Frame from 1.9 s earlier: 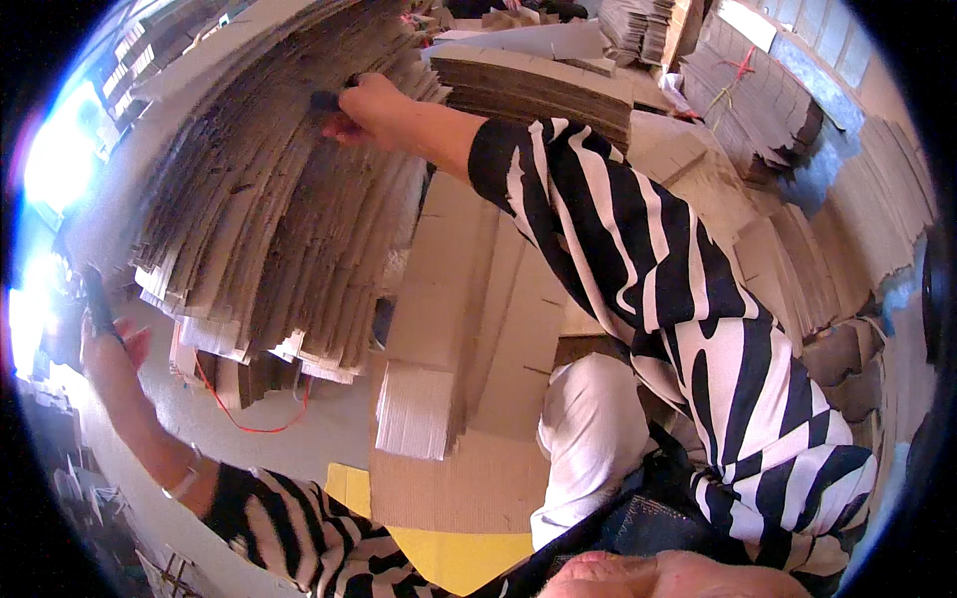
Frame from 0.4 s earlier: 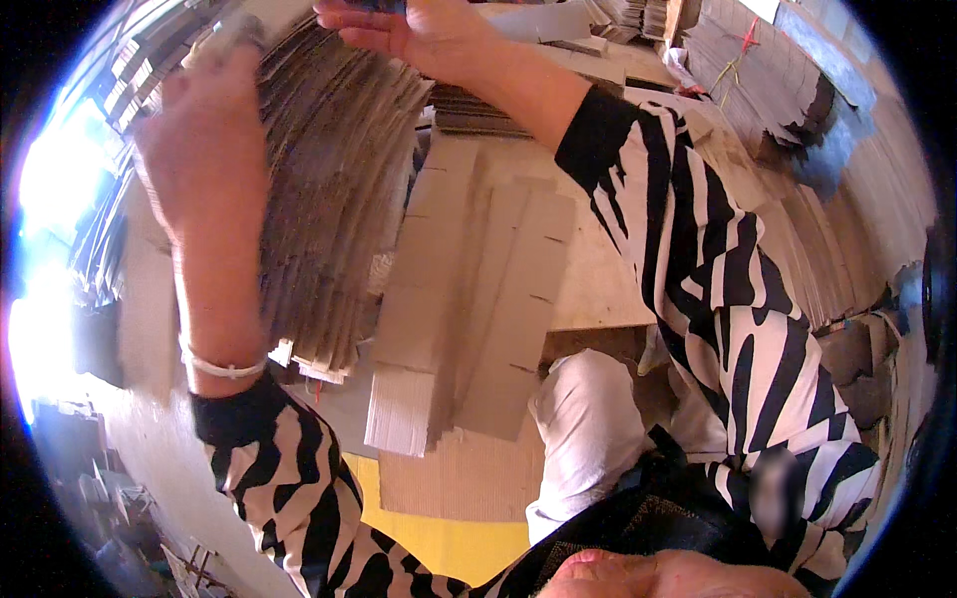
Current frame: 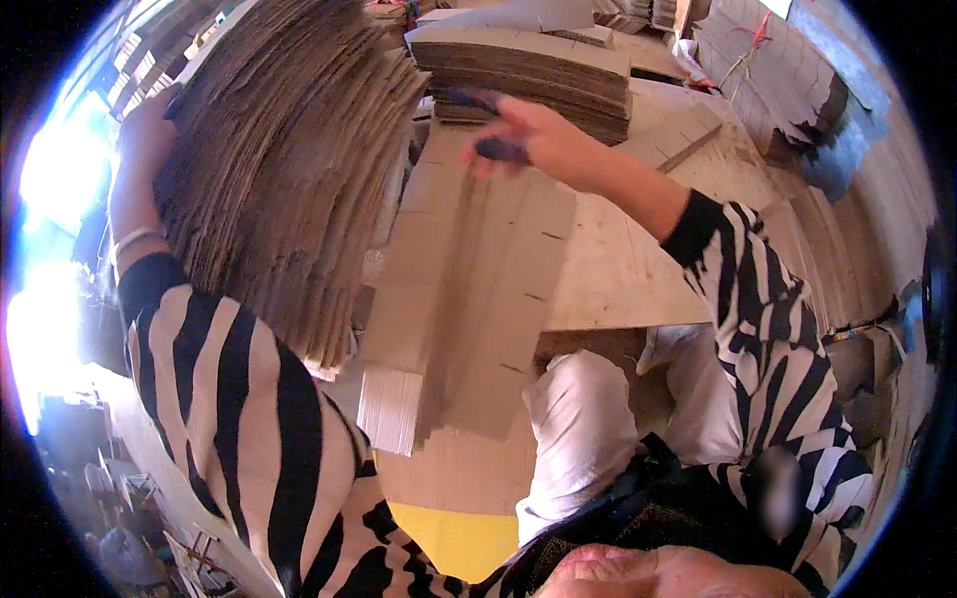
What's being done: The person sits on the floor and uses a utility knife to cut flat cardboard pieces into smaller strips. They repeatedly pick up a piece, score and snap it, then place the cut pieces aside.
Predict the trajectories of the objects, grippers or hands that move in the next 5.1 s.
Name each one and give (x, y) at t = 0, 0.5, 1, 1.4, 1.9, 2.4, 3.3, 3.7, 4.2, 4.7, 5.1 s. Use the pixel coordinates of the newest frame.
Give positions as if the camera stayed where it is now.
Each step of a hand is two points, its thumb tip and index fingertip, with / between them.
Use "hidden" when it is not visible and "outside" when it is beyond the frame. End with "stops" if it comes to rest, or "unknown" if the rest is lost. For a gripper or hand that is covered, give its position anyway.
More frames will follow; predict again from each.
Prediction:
short slotted cardboard strip: hidden hidden hidden (771, 254) (771, 254) (771, 254) (714, 216) (669, 236) (636, 224) (632, 234) (641, 245)
long slotted cardboard strip: (511, 306) (511, 306) (511, 306) (511, 306) (511, 306) (511, 306) (482, 263) (540, 309) (571, 311) (589, 299) (619, 310)
left hand: (156, 124)/(163, 97) (217, 106)/(218, 76) (248, 145)/(266, 90) (244, 106)/(250, 50) (257, 83)/(268, 29) (517, 342)/(518, 319) (511, 257)/(494, 240) (561, 320)/(555, 304) (587, 281)/(589, 272) (602, 277)/(601, 273) (624, 295)/(620, 285)
right hand: (477, 138)/(458, 124) (593, 191)/(583, 182) (641, 213)/(621, 217) (653, 238)/(638, 237) (645, 242)/(632, 245) (746, 301)/(749, 287) (719, 252)/(721, 246) (686, 283)/(683, 274) (667, 278)/(661, 267) stops

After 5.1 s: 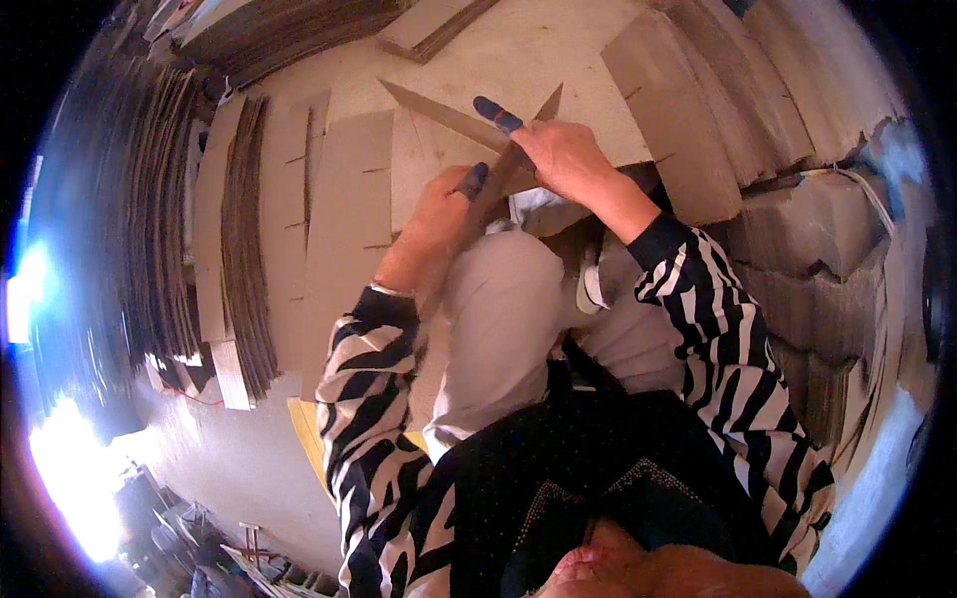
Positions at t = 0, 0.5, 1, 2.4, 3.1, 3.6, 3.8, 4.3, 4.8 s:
short slotted cardboard strip: (456, 120) (431, 116) (424, 133) (476, 76) (496, 93) (478, 50) (542, 38) (515, 31) (512, 62)
long slotted cardboard strip: (478, 209) (465, 224) (460, 215) (478, 197) (491, 177) (469, 159) (475, 155) (466, 167) (457, 189)
long slotted cardboard strip: (351, 239) (380, 232) (400, 207) (425, 186) (442, 154) (440, 140) (428, 143) (396, 147) (386, 170)
short slotted cardboard strip: (670, 120) (670, 120) (670, 120) (670, 120) (663, 111) (509, 20) (472, 95) (436, 116) (438, 140)
left hand: (468, 192)/(466, 177) (386, 232)/(375, 212) (374, 188)/(383, 170) (374, 244)/(359, 227) (304, 231)/(285, 210) (388, 219)/(384, 201) (373, 196)/(370, 188) (374, 172)/(368, 160) (407, 259)/(407, 246)
right hand: (534, 155)/(520, 141) (517, 159)/(495, 144) (518, 157)/(485, 141) (561, 122)/(546, 104) (689, 172)/(695, 132) (615, 105)/(625, 85) (546, 139)/(559, 116) (510, 128)/(498, 106) (502, 136)/(489, 114)

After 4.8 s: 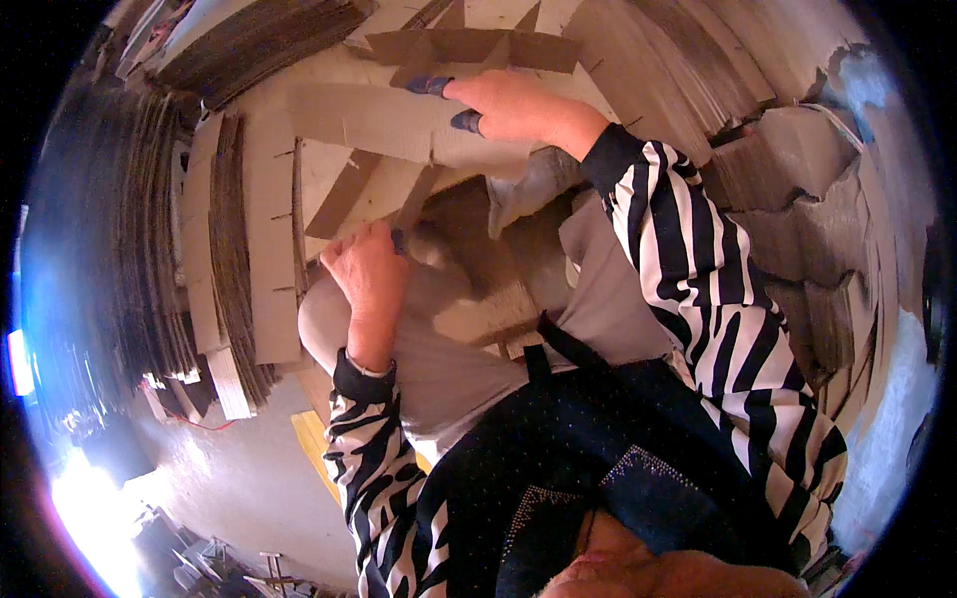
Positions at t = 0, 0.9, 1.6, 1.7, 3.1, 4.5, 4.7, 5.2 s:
long slotted cardboard strip: (431, 173) (449, 170) (478, 120) (470, 121) (454, 147) (460, 153) (464, 145) (470, 196)
long slotted cardboard strip: (362, 164) (361, 166) (388, 126) (379, 129) (386, 115) (390, 127) (389, 122) hidden
short slotted cardboard strip: (407, 127) (388, 136) (411, 149) (403, 152) (407, 192) (414, 178) (415, 169) hidden
short slotted cardboard strip: (640, 87) (640, 87) (640, 87) (640, 87) (634, 75) (449, 93) (452, 93) hidden
left hand: (389, 249)/(388, 237) (343, 209)/(333, 199) (422, 233)/(419, 221) (424, 232)/(422, 218) (357, 164)/(349, 149) (375, 153)/(369, 135) (346, 153)/(333, 132) (473, 187)/(453, 144)
right hand: (469, 118)/(455, 99) (477, 139)/(454, 125) (497, 168)/(469, 156) (500, 169)/(473, 158) (645, 92)/(644, 72) (510, 124)/(497, 117) (524, 78)/(516, 69) (523, 114)/(516, 110)

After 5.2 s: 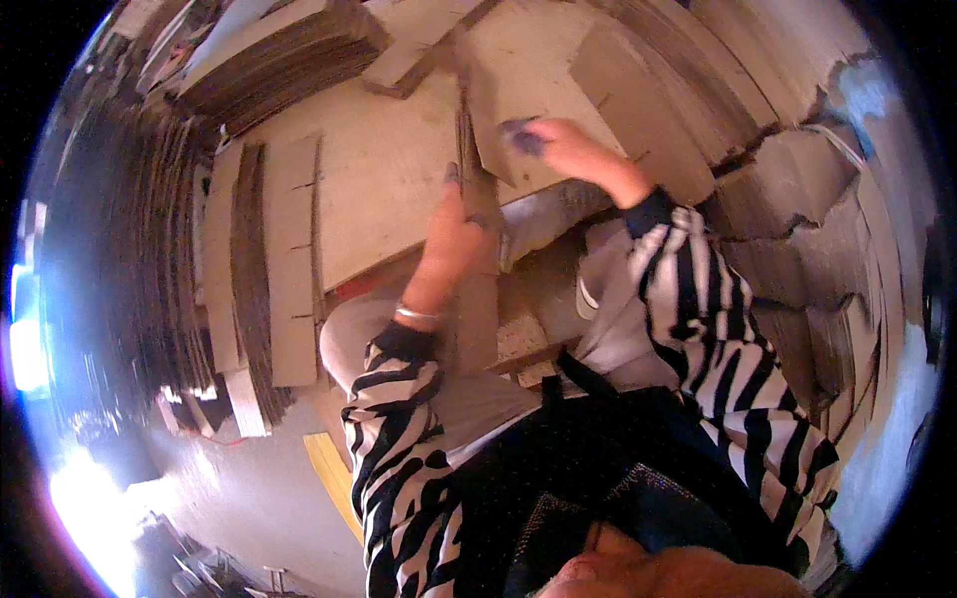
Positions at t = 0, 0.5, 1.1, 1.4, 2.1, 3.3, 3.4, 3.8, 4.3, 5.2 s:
long slotted cardboard strip: (478, 224) (179, 225) (208, 256) stops
short slotted cardboard strip: (640, 112) (614, 119) (598, 100) (453, 132) (391, 160) (390, 161) (395, 159) (407, 152) (420, 156) (498, 105)
long slotted cardboard strip: (293, 257) (293, 257) (288, 261) (357, 260) (416, 233) (433, 231) (437, 230) (437, 229) (437, 223) (455, 189)
long slotted cardboard strip: hidden hidden hidden (293, 270) (293, 270) (366, 229) (369, 228) (380, 229) (390, 221) (414, 182)
left hand: (482, 219)/(461, 176) (206, 299)/(192, 267) (311, 236)/(294, 224) (389, 256)/(373, 242) (405, 225)/(414, 221) (357, 209)/(362, 202) (358, 210)/(364, 203) (373, 200)/(379, 203) (370, 192)/(376, 191) (359, 240)/(336, 222)
right hand: (529, 144)/(522, 140) (667, 159)/(675, 139) (659, 117)/(654, 100) (536, 151)/(525, 141) (483, 190)/(461, 181) (494, 177)/(461, 158) (496, 176)/(465, 160) (501, 170)/(466, 153) (504, 176)/(469, 158) (685, 148)/(688, 127)

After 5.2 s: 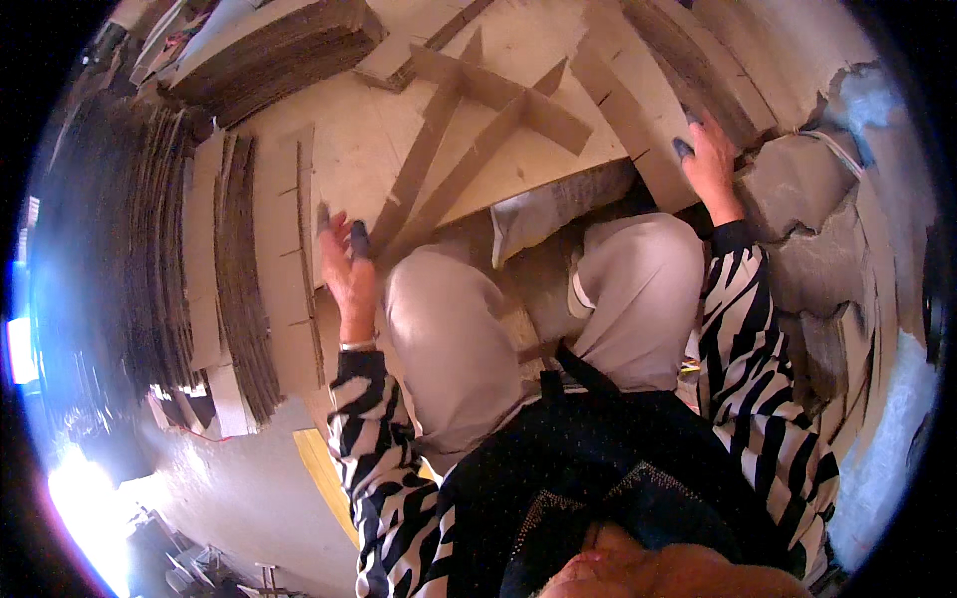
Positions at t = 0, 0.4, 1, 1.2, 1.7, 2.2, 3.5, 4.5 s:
short slotted cardboard strip: (501, 96) (502, 85) (502, 79) (501, 76) (503, 74) (517, 76) (517, 79) (505, 77)
long slotted cardboard strip: (456, 179) (420, 203) (432, 201) (423, 205) (482, 141) (484, 161) (470, 174) (469, 181)
long slotted cardboard strip: (414, 172) (385, 180) (376, 182) (375, 181) (388, 145) (408, 138) (403, 140) (401, 145)
short slotted cardboard strip: (636, 112) (436, 134) (400, 155) (394, 167) (395, 177) (417, 189) (413, 201) (415, 203)
short slotted cardboard strip: hidden (641, 111) (641, 111) (641, 111) (641, 111) (641, 111) (461, 107) (447, 116)
left hand: (357, 231)/(333, 212) (357, 208)/(358, 199) (356, 189)/(349, 189) (358, 185)/(347, 180) (415, 234)/(417, 218) (428, 232)/(425, 226) (384, 168)/(380, 161) (391, 167)/(385, 164)
right hand: (684, 143)/(688, 122) (504, 167)/(505, 136) (475, 171)/(455, 156) (460, 170)/(437, 158) (471, 196)/(441, 179) (499, 222)/(487, 214) (540, 142)/(524, 121) (533, 166)/(512, 146)

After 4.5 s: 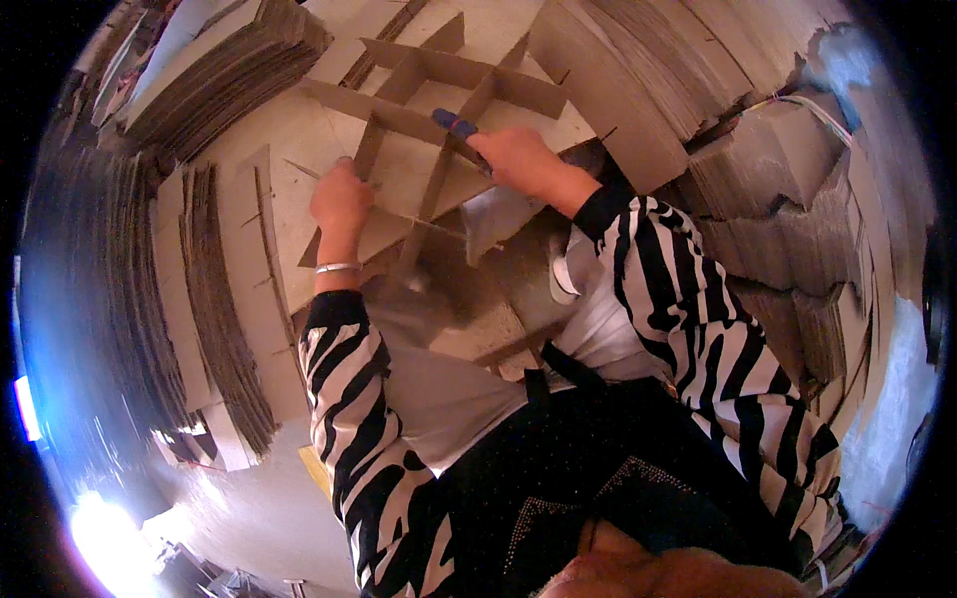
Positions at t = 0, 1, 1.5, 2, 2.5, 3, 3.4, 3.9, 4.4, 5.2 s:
long slotted cardboard strip: (434, 187) (451, 189) (89, 264) (162, 305) (167, 293) stops
short slotted cardboard strip: (610, 93) (610, 93) (606, 89) (567, 42) (394, 132) (357, 139) (375, 146) (382, 131) (366, 161) (411, 110)
long slotted cardboard strip: (248, 287) (248, 287) (248, 287) (248, 287) (280, 280) (403, 230) (413, 221) (419, 228) (416, 219) (414, 207)
long slotted cardboard strip: hidden hidden hidden hidden hidden hidden hidden (354, 239) (344, 226) (361, 211)
left hand: (357, 179)/(351, 176) (455, 202)/(435, 167) (163, 274)/(134, 225) (214, 326)/(199, 310) (301, 246)/(291, 244) (387, 205)/(388, 193) (396, 198)/(399, 192) (364, 232)/(358, 221) (327, 202)/(341, 190) (334, 310)/(304, 289)
right hand: (500, 162)/(476, 144) (483, 138)/(483, 137) (673, 146)/(674, 124) (632, 88)/(632, 74) (494, 156)/(483, 147) (454, 168)/(434, 162) (470, 154)/(458, 146) (484, 155)/(459, 142) (464, 167)/(444, 161) (620, 118)/(631, 70)

